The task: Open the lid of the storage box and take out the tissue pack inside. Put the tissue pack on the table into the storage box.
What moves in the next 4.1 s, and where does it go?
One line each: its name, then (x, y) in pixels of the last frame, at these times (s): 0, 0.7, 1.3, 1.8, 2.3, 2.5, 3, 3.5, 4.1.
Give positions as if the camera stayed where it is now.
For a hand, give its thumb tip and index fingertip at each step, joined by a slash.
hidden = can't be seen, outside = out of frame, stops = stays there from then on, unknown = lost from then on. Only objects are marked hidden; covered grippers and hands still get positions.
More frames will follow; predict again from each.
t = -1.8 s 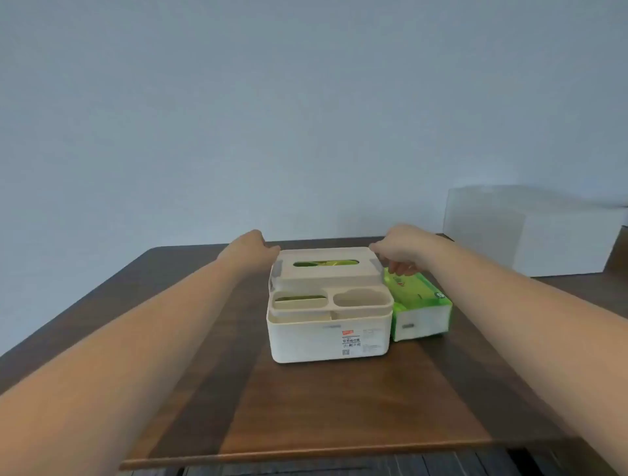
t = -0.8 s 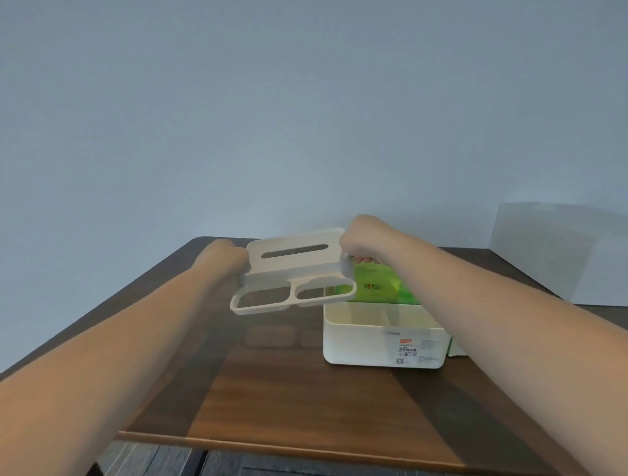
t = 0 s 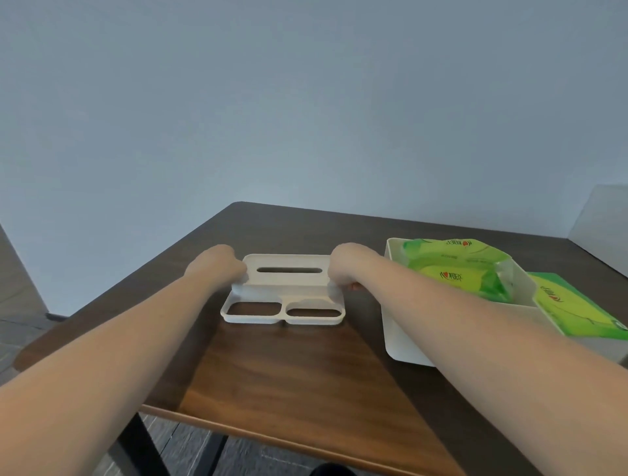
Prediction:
flattened green tissue pack: (455, 267) (455, 267) (464, 270) (465, 243) (433, 190) (416, 222) (392, 246) (385, 262) (385, 262)
full green tissue pack: (577, 313) (577, 313) (577, 313) (589, 335) (583, 324) (582, 291) (504, 217) (467, 274) (471, 274)
left hand: (232, 274)/(232, 274) (319, 226)/(312, 236) (443, 276)/(435, 251) (435, 216)/(431, 220) (390, 184)/(389, 182) (371, 213)/(373, 218) (373, 247)/(370, 246) (347, 244)/(345, 238) (283, 249)/(279, 243)
right hand: (344, 282)/(350, 285) (406, 231)/(411, 241) (540, 274)/(535, 263) (530, 307)/(544, 271) (537, 308)/(550, 265) (541, 281)/(560, 237) (470, 230)/(455, 157) (451, 292)/(406, 243) (375, 216)/(370, 208)

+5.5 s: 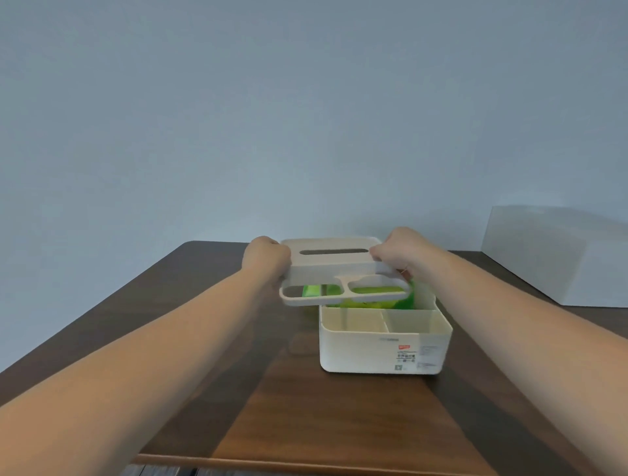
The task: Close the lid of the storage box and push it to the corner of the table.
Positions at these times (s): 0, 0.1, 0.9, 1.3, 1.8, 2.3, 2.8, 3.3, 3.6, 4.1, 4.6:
white slotted box lid: (339, 270) (352, 274) (366, 297) (364, 297) (365, 299) (363, 297) (367, 290) (366, 288) (365, 288) (363, 289) (419, 276)
white storage box: (382, 330) (382, 330) (382, 330) (382, 330) (382, 330) (382, 330) (382, 330) (382, 330) (382, 330) (380, 336) (439, 309)
full green tissue pack: (378, 296) (378, 296) (378, 296) (378, 296) (378, 296) (378, 296) (378, 296) (378, 296) (378, 296) (388, 282) (447, 259)
left hand: (275, 261)/(276, 259) (291, 265)/(292, 261) (317, 286)/(319, 278) (323, 282)/(338, 276) (320, 279)/(328, 264) (315, 281)/(329, 267) (332, 291)/(334, 302) (333, 303)/(339, 314) (331, 308)/(339, 320) (325, 312)/(329, 322) (397, 282)/(399, 294)
right hand: (380, 257)/(386, 262) (394, 260)/(400, 267) (412, 275)/(420, 273) (413, 277)/(415, 280) (404, 266)/(407, 273) (405, 265)/(409, 268) (431, 299)/(420, 305) (433, 316)/(427, 320) (437, 324)/(432, 332) (448, 333)/(434, 331) (495, 301)/(487, 302)

